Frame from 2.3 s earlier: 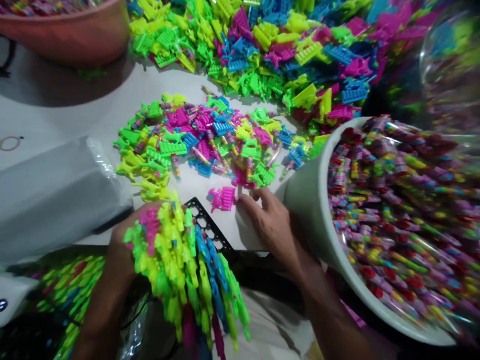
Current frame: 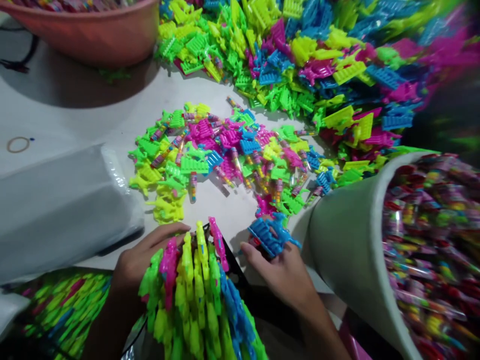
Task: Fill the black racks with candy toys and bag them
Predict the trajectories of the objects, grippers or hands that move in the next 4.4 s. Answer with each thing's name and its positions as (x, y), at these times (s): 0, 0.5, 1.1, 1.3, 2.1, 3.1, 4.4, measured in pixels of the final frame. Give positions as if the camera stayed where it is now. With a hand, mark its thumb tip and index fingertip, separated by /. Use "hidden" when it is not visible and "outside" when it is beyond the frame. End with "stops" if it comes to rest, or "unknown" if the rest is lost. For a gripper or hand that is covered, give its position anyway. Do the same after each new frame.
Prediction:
black rack filled with candy toys: (199, 295) (199, 294) (202, 293) (203, 297) (207, 300) (208, 300) (205, 296)
pink candy toy: (218, 243) (219, 242) (221, 236) (221, 237) (211, 229) (224, 238) (206, 220)
blue candy toy: (271, 236) (234, 265) (235, 258) (235, 257) (226, 249) hidden hidden
blue candy toy: (214, 160) (214, 160) (213, 168) (241, 185) (261, 250) (241, 264) hidden
green candy toy: (194, 163) (194, 163) (194, 163) (194, 163) (194, 163) (213, 186) (248, 277)
left hand: (180, 249)/(191, 242) (180, 250)/(191, 242) (178, 260)/(190, 243) (179, 260)/(191, 240) (180, 258)/(191, 245) (178, 257)/(194, 243) (170, 256)/(181, 240)
right hand: (243, 240)/(247, 250) (230, 261)/(218, 252) (226, 182)/(231, 181) (244, 211)/(250, 210) (239, 260)/(234, 255) (214, 203)/(223, 213) (264, 249)/(254, 237)

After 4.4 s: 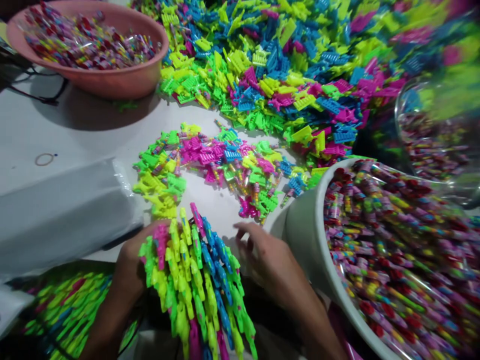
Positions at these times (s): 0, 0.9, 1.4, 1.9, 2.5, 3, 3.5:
pink candy toy: (197, 219) (192, 217) (189, 214) (192, 215) (191, 215) (186, 211) (188, 209)
green candy toy: (267, 203) (269, 252) (236, 278) hidden hidden hidden hidden
green candy toy: hidden (268, 204) (268, 204) (265, 197) (267, 240) (269, 287) (245, 287)
left hand: (166, 247)/(176, 234) (164, 248)/(173, 234) (170, 247)/(172, 239) (171, 248)/(173, 237) (167, 249)/(172, 238) (167, 248)/(164, 248) (167, 250)/(166, 247)
right hand: (243, 237)/(235, 228) (246, 258)/(242, 257) (237, 282)/(234, 282) (270, 203)/(263, 185) (257, 249)/(255, 249) (253, 289)/(247, 286) (245, 296)/(237, 293)

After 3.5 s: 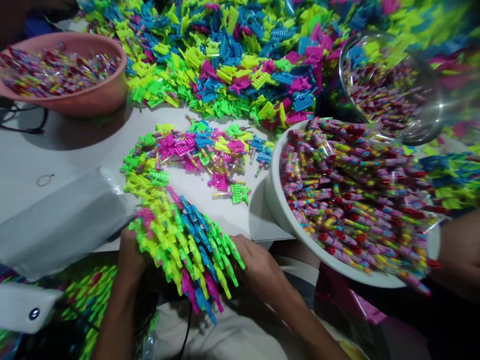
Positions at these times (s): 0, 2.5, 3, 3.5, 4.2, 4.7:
black rack filled with candy toys: (185, 250) hidden hidden (212, 210) stops
clear plastic bag: hidden (39, 189) outside outside (148, 341) (162, 351)
left hand: (161, 233)/(161, 231) (9, 182)/(11, 182) outside outside outside outside

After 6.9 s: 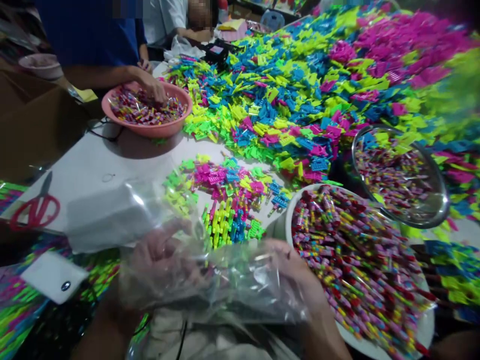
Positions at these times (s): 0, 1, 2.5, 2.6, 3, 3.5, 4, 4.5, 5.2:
black rack filled with candy toys: (231, 226) (231, 226) (219, 280) (216, 292) (210, 316) (222, 313) (222, 312) (209, 283) (224, 273)
clear plastic bag: (214, 275) (220, 183) (220, 209) (220, 226) (214, 272) (229, 267) (231, 265) (217, 240) (229, 231)
left hand: (183, 250)/(188, 228) (203, 199)/(202, 197) (203, 236)/(205, 236) (202, 242)/(203, 243) (200, 264)/(193, 274) (199, 291)/(198, 295) (195, 304)/(205, 287) (195, 290)/(196, 276) (203, 283)/(198, 286)
right hand: (271, 259)/(268, 264) (244, 190)/(240, 194) (237, 231)/(237, 239) (237, 240)/(238, 249) (235, 267)/(238, 270) unknown

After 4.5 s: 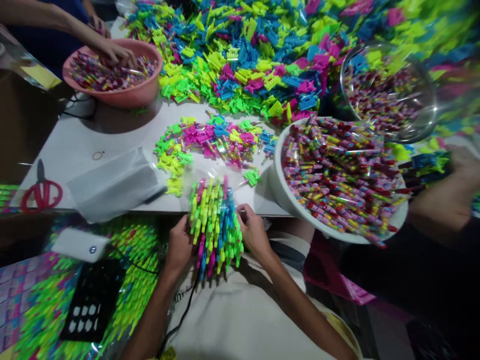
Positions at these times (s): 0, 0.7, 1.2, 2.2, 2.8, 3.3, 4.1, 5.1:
black rack filled with candy toys: (215, 225) (228, 212) (226, 196) (228, 183) (238, 189) (244, 178) (245, 177) (244, 184)
clear plastic bag: (215, 190) (225, 179) (220, 171) (223, 160) (227, 159) stops
left hand: (203, 231)/(202, 222) (209, 225)/(205, 229) (198, 203)/(199, 203) (203, 173)/(204, 177) (238, 171)/(243, 166) (236, 172)/(247, 164) (235, 170)/(247, 158) (233, 178)/(240, 167)
right hand: (234, 214)/(234, 216) (248, 193)/(243, 192) (248, 181)/(243, 174) (242, 162)/(237, 164) (241, 178)/(238, 180) (239, 177)/(233, 176) (236, 177)/(230, 177) (239, 170)/(237, 166)

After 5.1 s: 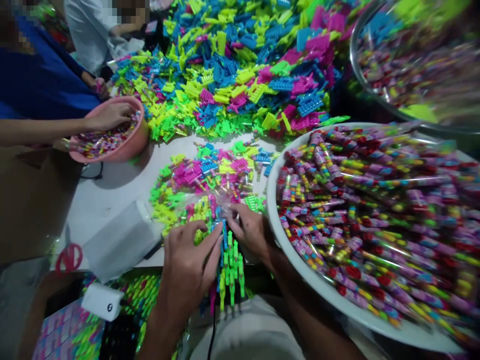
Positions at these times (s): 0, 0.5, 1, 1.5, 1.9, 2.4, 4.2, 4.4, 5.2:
black rack filled with candy toys: (223, 255) (216, 261) (208, 265) (217, 250) (220, 261) (228, 301) (228, 301) (228, 301) (208, 258)
clear plastic bag: (209, 208) (200, 213) (202, 223) (210, 213) (208, 224) (218, 258) (218, 259) (219, 260) (202, 234)
left hand: (213, 243)/(221, 225) (215, 248)/(220, 229) (174, 256)/(181, 245) (193, 251)/(193, 252) (193, 265)/(194, 273) (195, 308)/(192, 328) (213, 313)/(215, 324) (211, 330)/(213, 351) (187, 278)/(190, 280)
right hand: (229, 216)/(226, 211) (223, 221)/(214, 220) (238, 245)/(223, 230) (232, 232)/(227, 225) (240, 246)/(237, 251) (254, 298)/(249, 303) (246, 311)/(258, 332) (251, 303)/(255, 317) (230, 245)/(226, 245)

